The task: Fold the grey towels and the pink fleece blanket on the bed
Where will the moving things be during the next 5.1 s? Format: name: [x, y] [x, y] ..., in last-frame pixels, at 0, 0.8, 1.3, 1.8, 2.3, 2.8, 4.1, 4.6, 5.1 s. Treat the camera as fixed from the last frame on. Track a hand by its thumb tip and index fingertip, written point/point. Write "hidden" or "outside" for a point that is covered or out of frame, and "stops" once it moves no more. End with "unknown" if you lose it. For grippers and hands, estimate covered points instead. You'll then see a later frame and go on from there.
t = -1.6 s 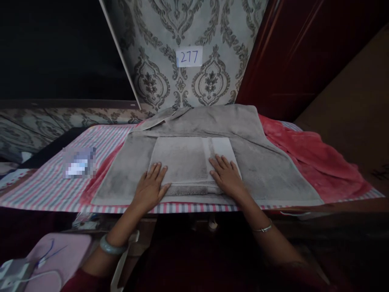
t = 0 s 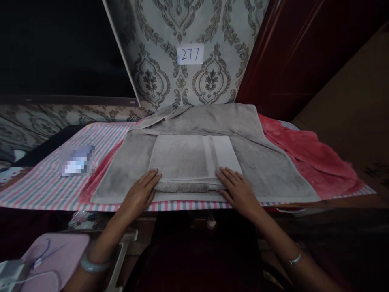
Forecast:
folded grey towel with pale stripes: [194, 163] [194, 163] [194, 163] [194, 163] [193, 163] [195, 137] [191, 168] stops
left hand: [151, 189]/[161, 175] [200, 184]/[199, 168] [165, 191]/[169, 173] [147, 187]/[163, 174] [143, 184]/[158, 173] [129, 127]/[130, 121] [160, 135]/[161, 139] [193, 142]/[192, 136] [183, 145]/[179, 137]
right hand: [221, 188]/[215, 172] [210, 176]/[205, 165] [210, 186]/[208, 169] [236, 187]/[224, 173] [239, 184]/[227, 171] [255, 133]/[252, 129] [223, 137]/[223, 141] [209, 138]/[206, 135] [207, 143]/[206, 138]

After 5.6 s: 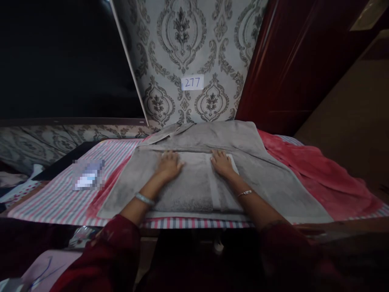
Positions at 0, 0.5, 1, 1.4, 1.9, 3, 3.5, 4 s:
folded grey towel with pale stripes: [196, 182] [196, 182] [196, 182] [194, 182] [193, 181] [197, 186] [199, 184] [198, 190]
left hand: [183, 163]/[177, 155] [199, 196]/[194, 177] [161, 188]/[158, 175] [158, 173]/[153, 167] unknown
right hand: [212, 159]/[212, 151] [209, 178]/[207, 168] [213, 178]/[212, 166] [233, 178]/[233, 165] [235, 173]/[233, 166] [235, 188]/[231, 179] [233, 186]/[233, 174] [237, 168]/[233, 163]

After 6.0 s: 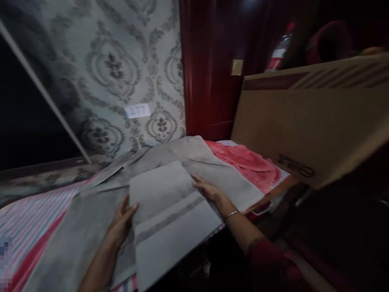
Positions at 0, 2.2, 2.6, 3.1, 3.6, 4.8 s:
folded grey towel with pale stripes: [169, 215] [300, 206] outside outside outside outside
right hand: [193, 184]/[188, 176] [369, 198]/[349, 165] unknown

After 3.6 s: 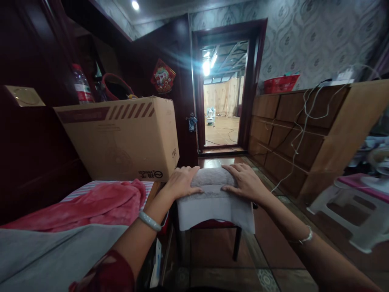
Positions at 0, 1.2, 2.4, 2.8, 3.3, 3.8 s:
folded grey towel with pale stripes: [215, 185] [211, 184] [199, 209] hidden hidden hidden
left hand: [203, 191]/[201, 168] [187, 193]/[188, 172] outside unknown
right hand: [221, 188]/[220, 166] [239, 193]/[239, 165] outside outside outside outside

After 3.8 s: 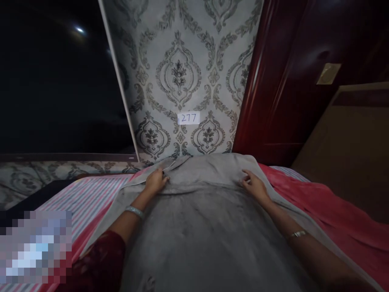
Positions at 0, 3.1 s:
left hand: [167, 177]/[164, 169] [99, 238]/[108, 228]
right hand: [240, 179]/[240, 169] [255, 220]/[247, 207]

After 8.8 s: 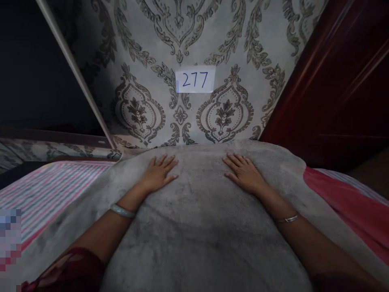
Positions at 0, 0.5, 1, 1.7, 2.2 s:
large grey towel: [201, 223] [201, 223] [202, 226] [207, 229] [204, 224]
left hand: [175, 175]/[178, 162] [153, 161]/[147, 153] [133, 158]/[133, 158] [129, 163]/[127, 166] [117, 170]/[123, 166]
right hand: [224, 173]/[221, 160] [260, 157]/[257, 153] [258, 155]/[255, 152] [244, 165]/[241, 160] [244, 166]/[241, 161]

